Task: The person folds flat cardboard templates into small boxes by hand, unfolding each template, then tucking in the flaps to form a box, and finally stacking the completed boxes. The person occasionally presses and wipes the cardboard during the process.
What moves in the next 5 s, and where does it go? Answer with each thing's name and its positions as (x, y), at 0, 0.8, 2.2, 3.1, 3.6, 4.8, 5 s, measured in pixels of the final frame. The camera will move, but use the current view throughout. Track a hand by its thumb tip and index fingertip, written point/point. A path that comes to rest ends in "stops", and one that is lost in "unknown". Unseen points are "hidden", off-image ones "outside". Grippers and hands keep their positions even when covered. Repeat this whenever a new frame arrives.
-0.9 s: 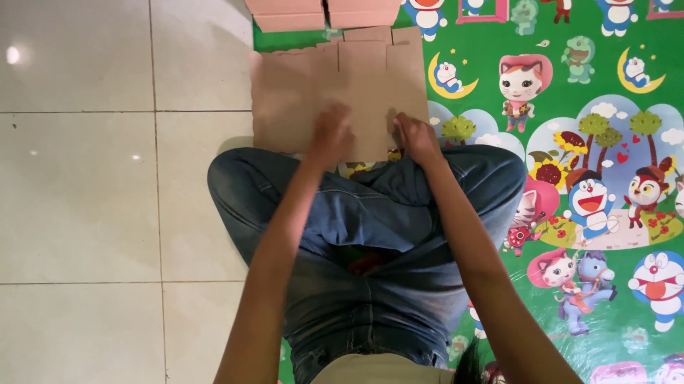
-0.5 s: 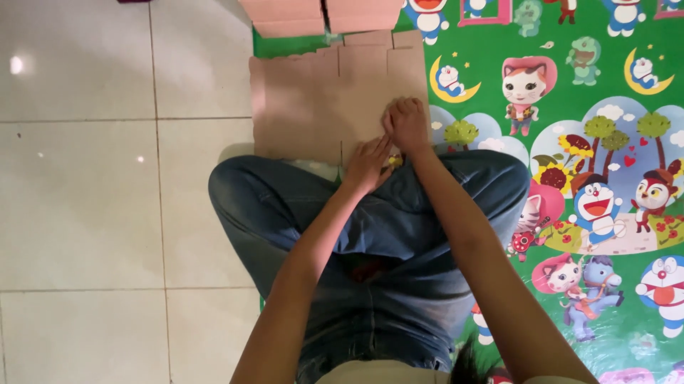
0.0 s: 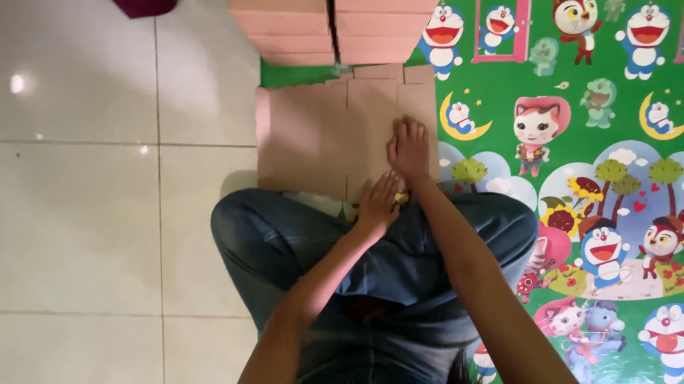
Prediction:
left hand: (399, 205)/(399, 178) (402, 201)/(398, 174) (400, 205)/(397, 176) (366, 194)/(371, 172) (364, 160)/(347, 152) (382, 192)/(373, 164) (380, 189)/(373, 162)
right hand: (393, 137)/(396, 123) (398, 129)/(392, 125) (400, 134)/(399, 131) (415, 170)/(419, 158) (392, 198)/(384, 178) (385, 190)/(378, 161) (381, 186)/(378, 160)

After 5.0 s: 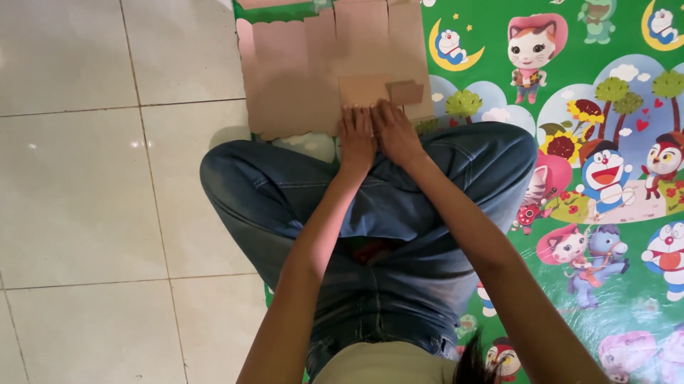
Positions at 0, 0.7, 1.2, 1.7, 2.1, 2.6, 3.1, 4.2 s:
left hand: (375, 136)/(365, 106) (376, 135)/(371, 107) (373, 130)/(368, 105) (369, 129)/(358, 106) (369, 129)/(363, 107) (372, 130)/(363, 107) (370, 130)/(349, 110) (336, 138)/(326, 91)
right hand: (376, 130)/(370, 102) (373, 119)/(367, 99) (375, 118)/(369, 98) (372, 126)/(367, 99) (375, 124)/(362, 102) (375, 124)/(365, 104) (370, 128)/(375, 106) (383, 131)/(378, 127)

